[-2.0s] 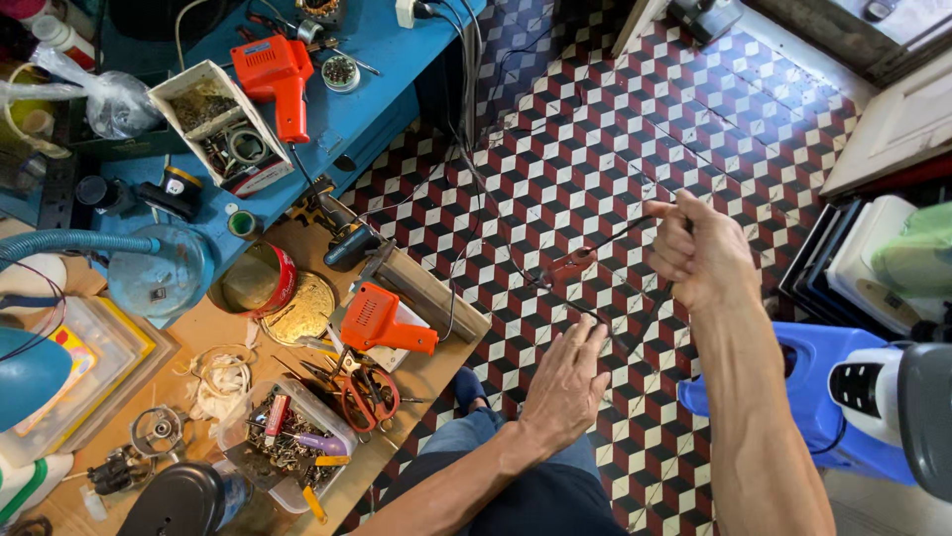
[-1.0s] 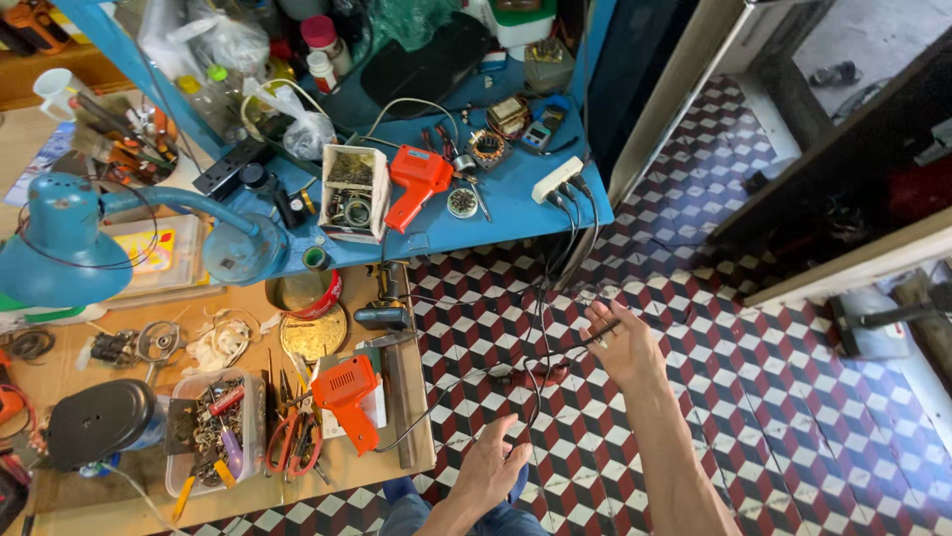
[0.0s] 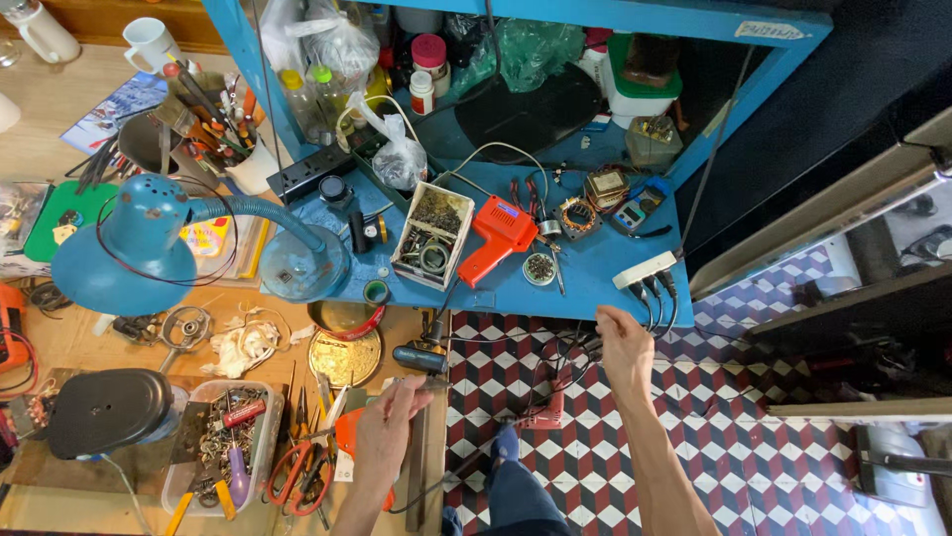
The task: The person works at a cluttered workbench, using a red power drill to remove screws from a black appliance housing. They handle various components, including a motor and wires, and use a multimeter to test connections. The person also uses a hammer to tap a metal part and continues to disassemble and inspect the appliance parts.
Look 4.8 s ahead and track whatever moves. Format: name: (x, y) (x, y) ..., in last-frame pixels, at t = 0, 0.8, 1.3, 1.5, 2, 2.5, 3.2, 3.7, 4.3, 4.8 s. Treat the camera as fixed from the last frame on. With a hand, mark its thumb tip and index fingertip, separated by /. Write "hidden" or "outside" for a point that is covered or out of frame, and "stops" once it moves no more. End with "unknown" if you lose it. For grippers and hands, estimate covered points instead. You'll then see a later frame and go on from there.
red-orange soldering gun: (498, 235) (501, 225) (494, 214) (493, 214) (498, 211) (503, 206) (505, 203) stops
black and yellow cordless drill: (422, 350) (422, 350) (422, 350) (422, 350) (422, 350) (422, 350) (422, 350) (453, 352) (435, 326) (414, 325)
black power cord: (562, 339) (573, 368) stops
left hand: (406, 384)/(421, 380) (504, 254)/(476, 219) (501, 225)/(483, 216) (503, 223)/(489, 221) (498, 237)/(472, 227) (484, 269)/(468, 251) (454, 333)/(408, 330) (416, 336)/(417, 338) (447, 372)/(450, 374) (407, 435)/(354, 441)
right hand: (605, 320)/(602, 313) (560, 234)/(565, 229) (575, 199)/(577, 185) (558, 220)/(559, 205) (509, 234)/(509, 213) (482, 240)/(486, 237) (472, 233)/(481, 233) (461, 374)/(467, 335) (439, 333)/(446, 307) (482, 335)/(474, 339)

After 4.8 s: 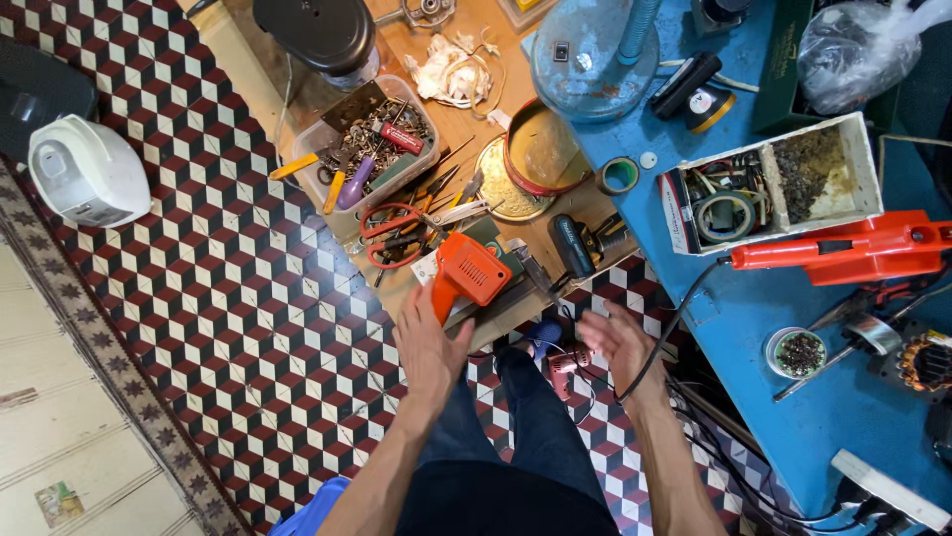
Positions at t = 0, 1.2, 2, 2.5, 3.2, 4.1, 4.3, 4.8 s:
motor rotor with long steel shaft: hidden hidden (372, 241) (258, 219) (354, 266) (513, 414) (521, 429) (520, 432)
left hand: (468, 322)/(427, 280) (458, 305)/(426, 234) (367, 256)/(363, 253) (234, 234)/(234, 239) (302, 270)/(359, 243) (535, 420)/(532, 417) (545, 437)/(539, 430) (545, 439)/(538, 434)
right hand: (619, 320)/(607, 306) (518, 322)/(546, 286) (456, 270)/(507, 227) (381, 292)/(406, 278) (367, 356)/(344, 358) (640, 447)/(642, 442) (634, 429)/(630, 425) (603, 406)/(619, 391)

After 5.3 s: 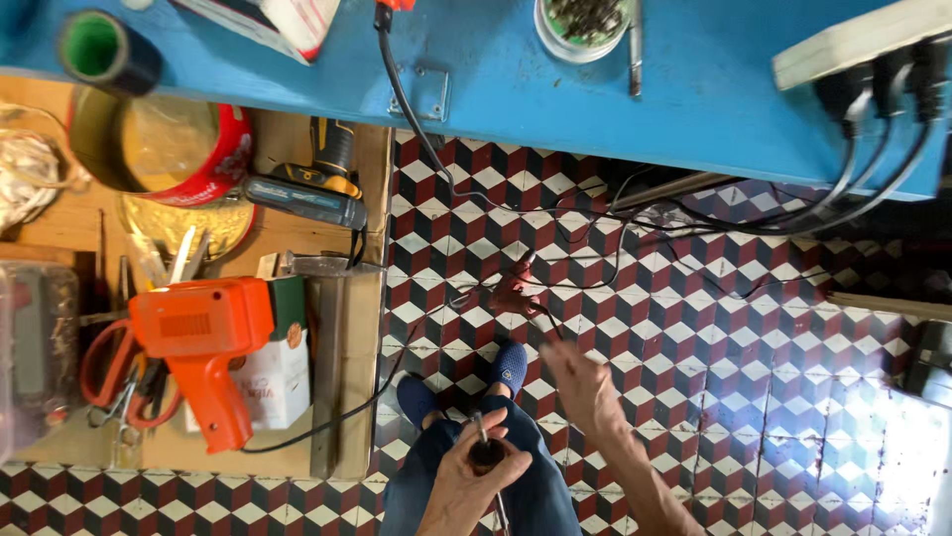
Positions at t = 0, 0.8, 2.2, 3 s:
red corded power drill: (513, 293) (503, 379) (878, 312) (608, 304)
motor rotor with long steel shaft: (486, 454) outside outside hidden
black power cord: (553, 326) outside outside hidden
left hand: (521, 449)/(508, 422) outside outside unknown
right hand: (554, 360)/(542, 346) outside outside outside

